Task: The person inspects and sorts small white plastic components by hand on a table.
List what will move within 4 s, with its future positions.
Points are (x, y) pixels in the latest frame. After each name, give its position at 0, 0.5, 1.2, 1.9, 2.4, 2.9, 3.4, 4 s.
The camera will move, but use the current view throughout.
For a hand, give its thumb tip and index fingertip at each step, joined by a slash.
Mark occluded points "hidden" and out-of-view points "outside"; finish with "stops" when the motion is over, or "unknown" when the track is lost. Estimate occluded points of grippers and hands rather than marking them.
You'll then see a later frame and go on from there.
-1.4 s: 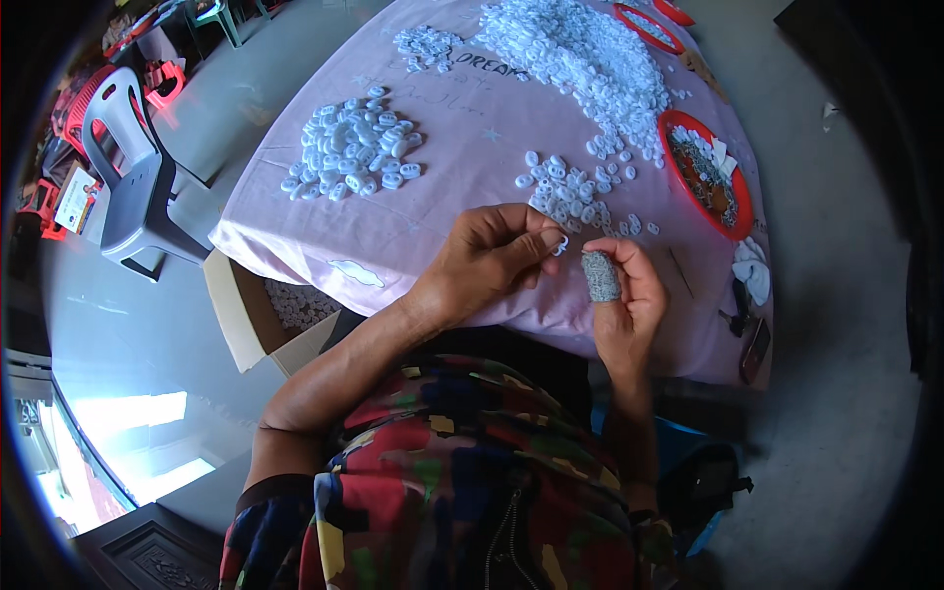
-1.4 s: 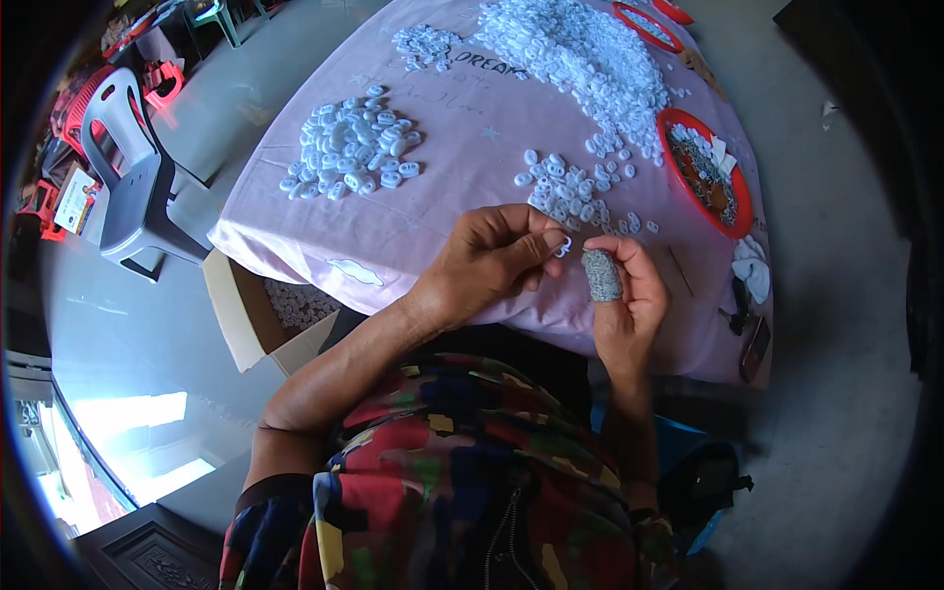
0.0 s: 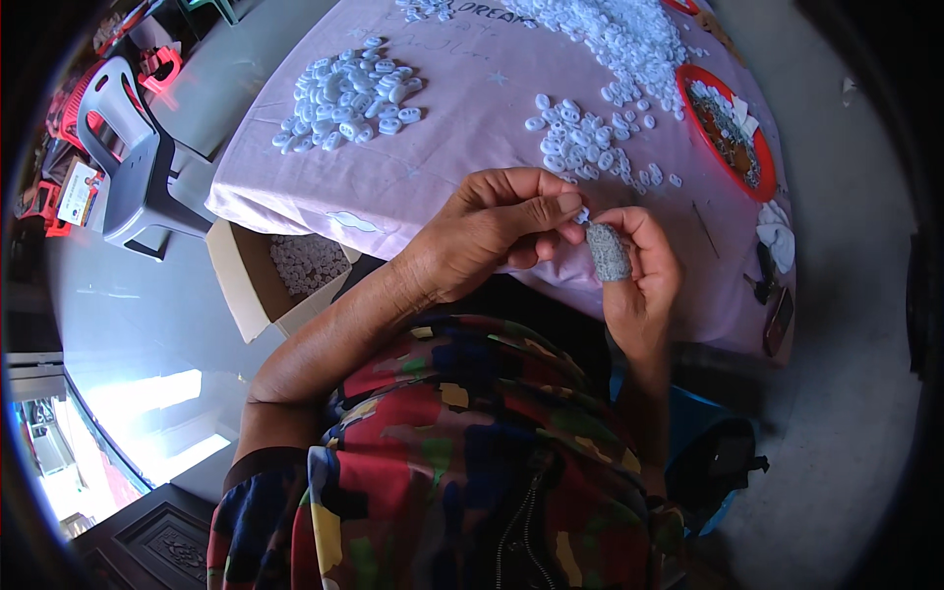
small white plastic cord-lock plunger: (581, 215) (552, 223) (548, 229) (547, 239) (541, 235) (534, 238) (505, 204) (509, 196)
tiny metal spring: hidden (569, 227) (558, 235) hidden hidden hidden (519, 206) (522, 195)
left hand: (564, 208)/(583, 201) (538, 238)/(561, 212) (539, 240)/(558, 222) (535, 249)/(553, 236) (528, 245)/(547, 231) (527, 245)/(544, 236) (503, 203)/(516, 198) (503, 199)/(516, 191)
right hand: (600, 239)/(596, 227) (590, 246)/(588, 229) (579, 249)/(580, 234) (570, 254)/(572, 239) (565, 255)/(565, 240) (558, 258)/(553, 241) (579, 182)/(564, 156) (571, 189)/(553, 165)

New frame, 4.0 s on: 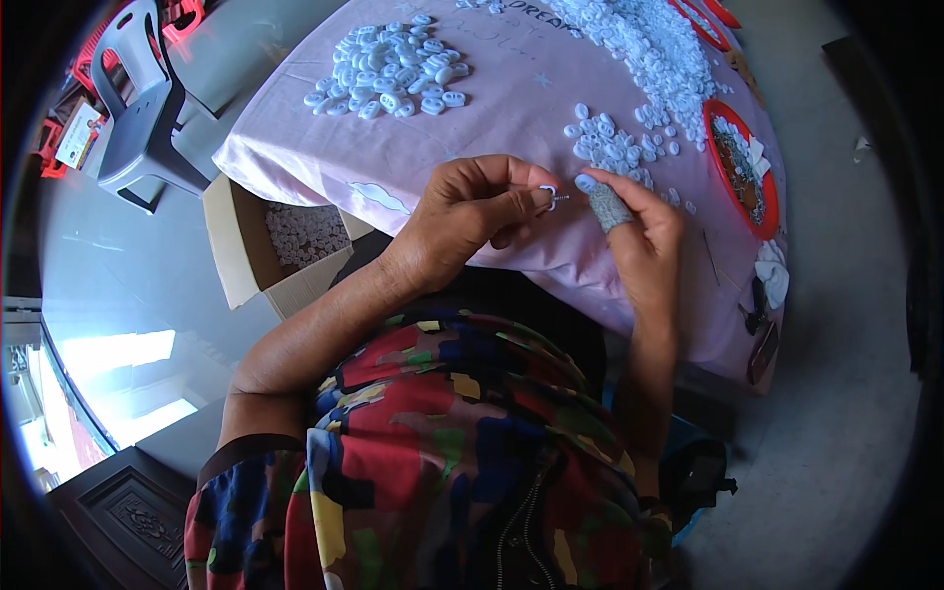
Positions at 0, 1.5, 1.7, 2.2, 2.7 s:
small white plastic cord-lock plunger: (549, 196) (564, 216) (562, 216) (561, 213) (569, 217)
white oval plastic cord-lock housing: (584, 183) (577, 219) stops
left hand: (545, 198)/(555, 192) (558, 217)/(564, 217) stops
right hand: (602, 200)/(589, 175) (586, 237)/(573, 217) (587, 238)/(573, 222) (576, 235)/(571, 221) (561, 238)/(581, 193)

